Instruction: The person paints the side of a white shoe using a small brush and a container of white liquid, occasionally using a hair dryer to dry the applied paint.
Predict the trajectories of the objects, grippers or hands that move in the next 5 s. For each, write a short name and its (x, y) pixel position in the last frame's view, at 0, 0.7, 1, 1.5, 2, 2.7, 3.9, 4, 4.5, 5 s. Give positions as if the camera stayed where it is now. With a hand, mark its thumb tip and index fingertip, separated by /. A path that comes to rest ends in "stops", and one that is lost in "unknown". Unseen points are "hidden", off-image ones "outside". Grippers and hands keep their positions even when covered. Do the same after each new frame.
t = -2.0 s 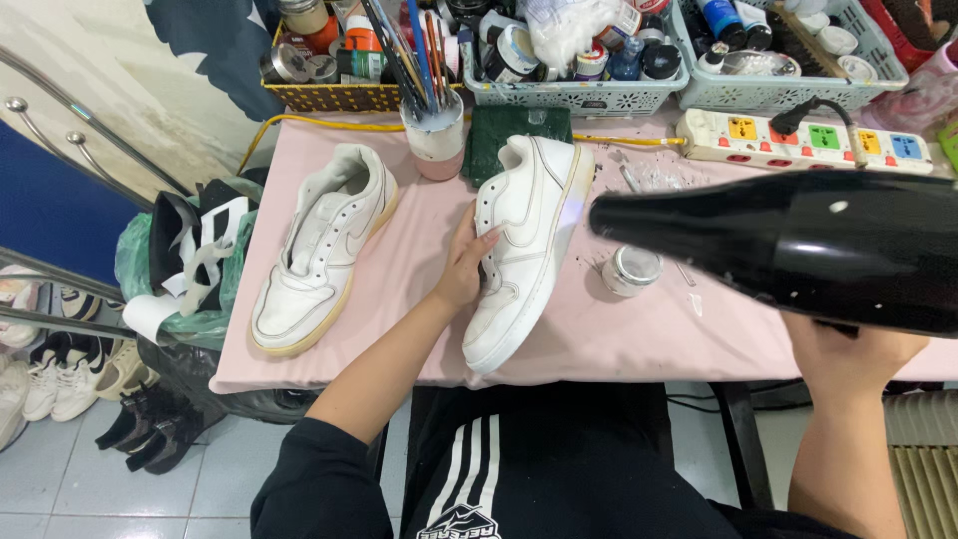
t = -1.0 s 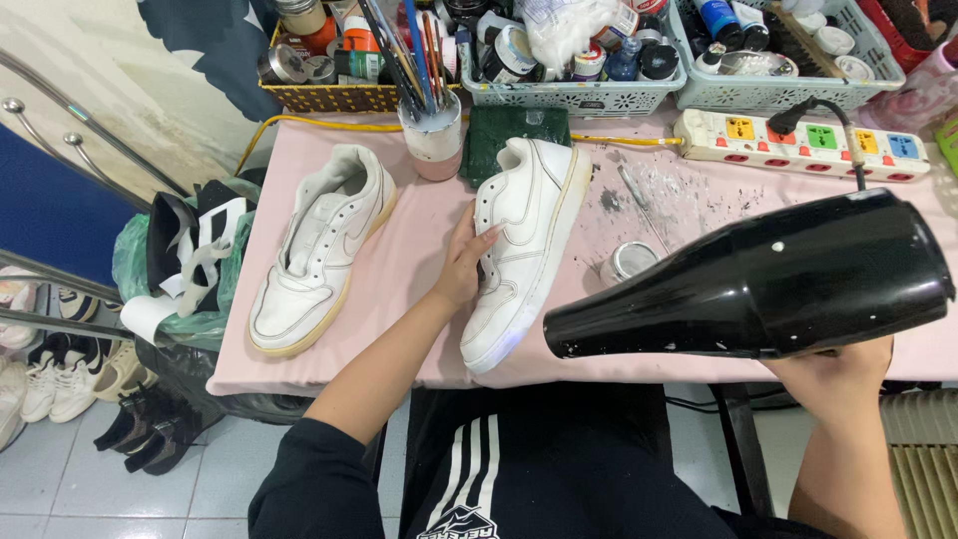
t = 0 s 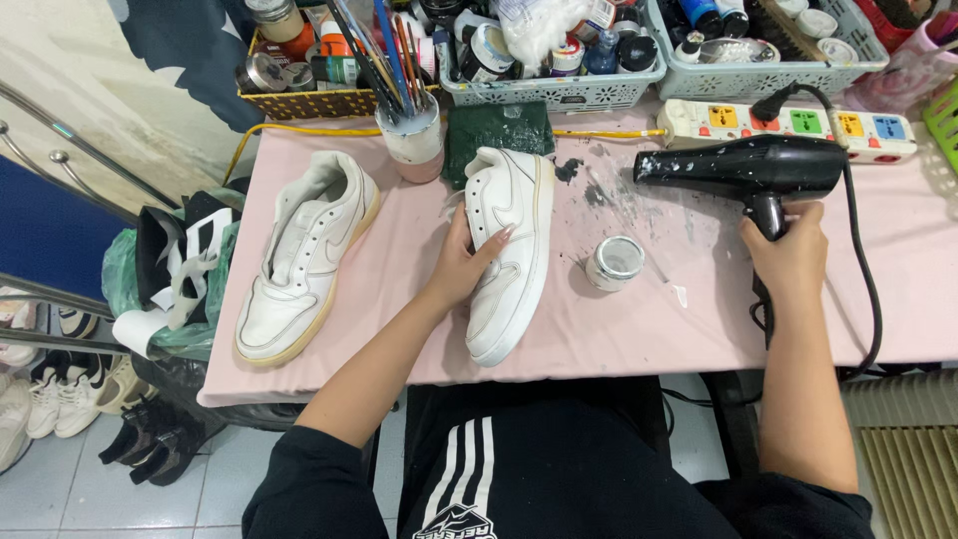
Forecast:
white sneaker with partly white-painted sole: (509, 255) (517, 257) (508, 251) (507, 226) (511, 224) (508, 226) (494, 225) stops
thin clear-handled paintbrush: (623, 228) (630, 238) (648, 222) (695, 181) (751, 236) (669, 237) (646, 313) (637, 318) (619, 327) (607, 350)
left hand: (504, 235)/(491, 197) (519, 244)/(501, 202) (511, 217)/(507, 196) (520, 192)/(499, 184) (531, 215)/(505, 189) (531, 215)/(502, 185) (503, 234)/(485, 207) stops
right hand: (749, 222)/(799, 202) (609, 237)/(618, 228) (634, 217)/(638, 200) (685, 186)/(683, 154) (707, 237)/(687, 253) (644, 248)/(648, 244) (645, 307)/(651, 305) (633, 313)/(640, 311) (608, 318)/(610, 308) (589, 343)/(593, 334)

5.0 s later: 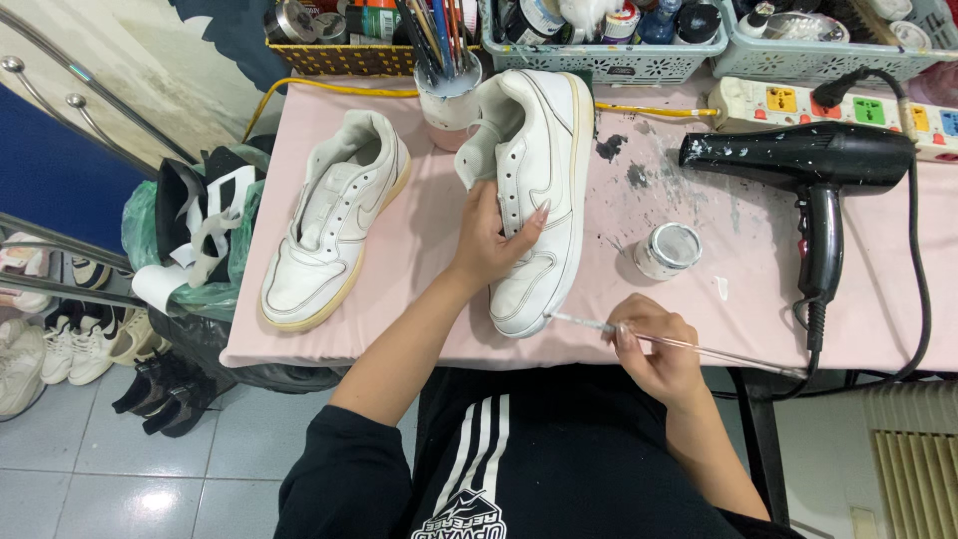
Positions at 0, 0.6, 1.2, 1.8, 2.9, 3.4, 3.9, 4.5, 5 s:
thin clear-handled paintbrush: (674, 343) (694, 338) (680, 350) (679, 349) (688, 340) (683, 350) (687, 348) (701, 332) (804, 262)
left hand: (542, 215)/(523, 188) (537, 208)/(522, 179) (538, 210)/(522, 177) (536, 205)/(517, 179) (529, 198)/(509, 179) (536, 210)/(517, 180) stops
right hand: (624, 330)/(631, 322) (636, 318)/(646, 311) (635, 314)/(644, 311) (639, 310)/(650, 306) (645, 314)/(644, 307) (638, 325)/(646, 317) (639, 314)/(647, 310) (650, 299)/(664, 297) (751, 247)/(764, 247)

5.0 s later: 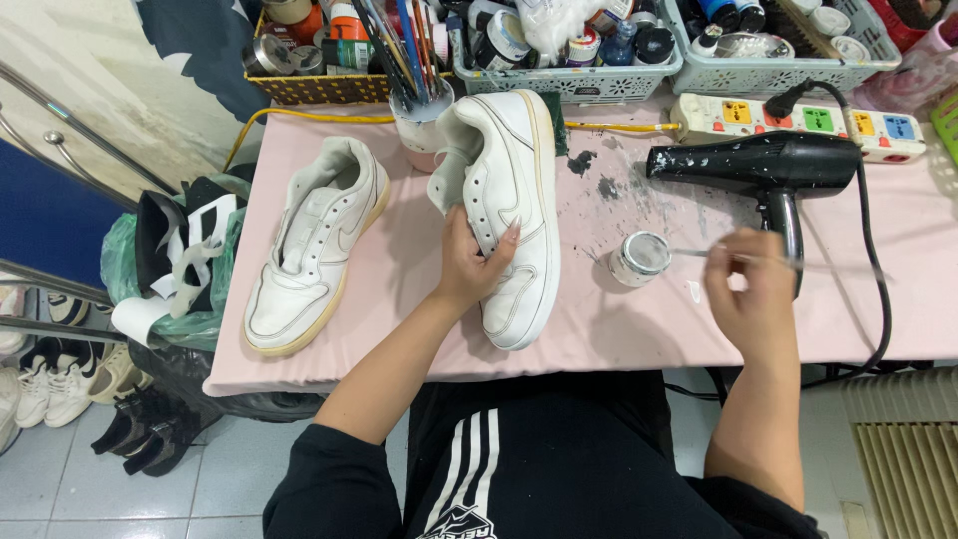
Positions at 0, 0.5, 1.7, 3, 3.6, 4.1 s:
thin clear-handled paintbrush: (763, 262) (661, 224) (686, 281) (687, 305) (655, 361) (664, 349)
small jar of white paint: (639, 259) (613, 222) (607, 226) stops
right hand: (715, 250)/(727, 250) (638, 235)/(644, 229) (644, 273)/(653, 271) (640, 286)/(644, 281) (613, 326)/(619, 326) (622, 314)/(623, 319)

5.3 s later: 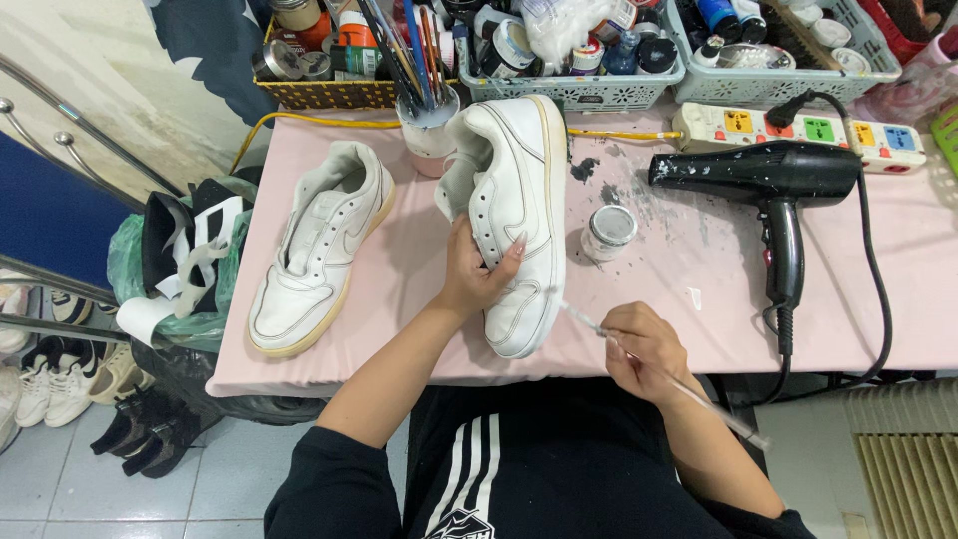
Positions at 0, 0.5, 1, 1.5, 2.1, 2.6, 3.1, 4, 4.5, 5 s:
thin clear-handled paintbrush: (659, 370) (662, 378) (670, 337) (662, 343) (694, 328) (724, 311) (642, 206) (669, 297) (679, 327) (672, 341)
right hand: (610, 334)/(610, 338) (614, 340)/(621, 341) (626, 303)/(633, 302) (621, 311)/(625, 311) (636, 305)/(645, 300) (674, 281)/(687, 279) (627, 218)/(633, 214) (638, 277)/(634, 274) (632, 295)/(639, 294) (632, 304)/(634, 301)

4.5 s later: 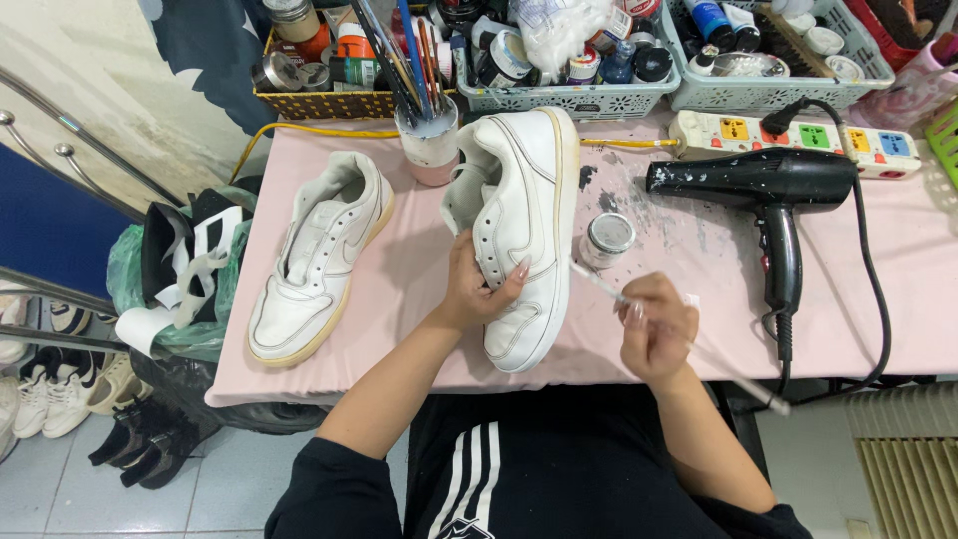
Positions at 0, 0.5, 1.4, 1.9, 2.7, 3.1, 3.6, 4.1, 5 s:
thin clear-handled paintbrush: (677, 334) (670, 348) (689, 295) (689, 290) (646, 322) (649, 287) (672, 347) (677, 354) (657, 345)
left hand: (522, 268)/(502, 225) (521, 266)/(501, 223) (522, 269)/(508, 230) (521, 268)/(506, 229) (520, 267)/(507, 229) (523, 265)/(506, 227) (515, 258)/(498, 220) (510, 246)/(496, 217) (508, 237)/(493, 212)
right hand: (630, 302)/(637, 301) (629, 311)/(631, 308) (645, 276)/(646, 269) (641, 267)/(648, 258) (616, 298)/(622, 296) (628, 276)/(634, 277) (621, 321)/(626, 316) (623, 324)/(619, 321) (617, 332)/(621, 326)

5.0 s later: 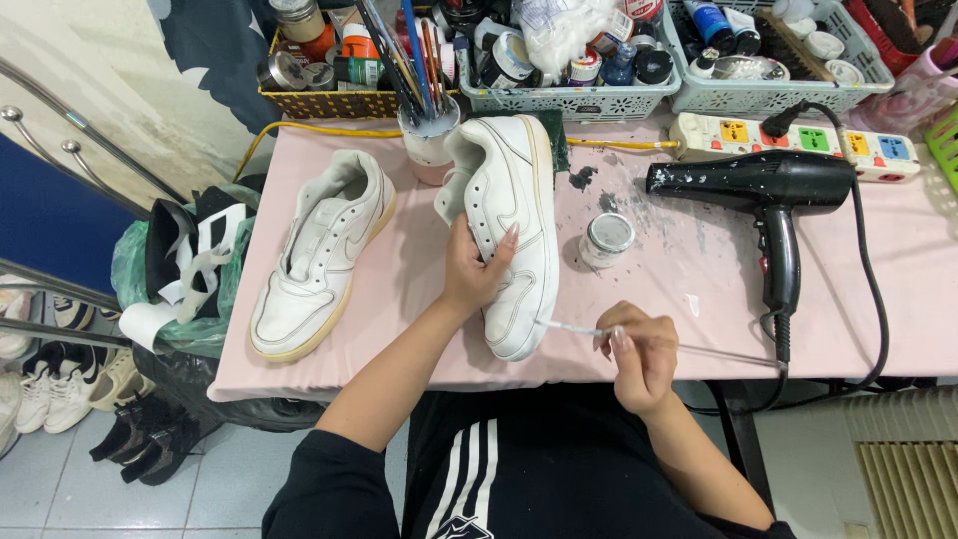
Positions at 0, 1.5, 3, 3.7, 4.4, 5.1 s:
black hair dryer: (769, 181) (769, 181) (771, 151) (777, 205) (780, 241) (781, 268)
thin clear-handled paintbrush: (659, 343) (614, 202) (578, 186) stops
left hand: (511, 235)/(496, 210) (512, 242)/(496, 209) (506, 228)/(499, 200) (500, 224)/(495, 194) stops
right hand: (618, 331)/(622, 325) (634, 188)/(607, 164) (761, 228)/(787, 200) (765, 270)/(791, 255) (763, 288)/(789, 276) (762, 304)/(787, 297)

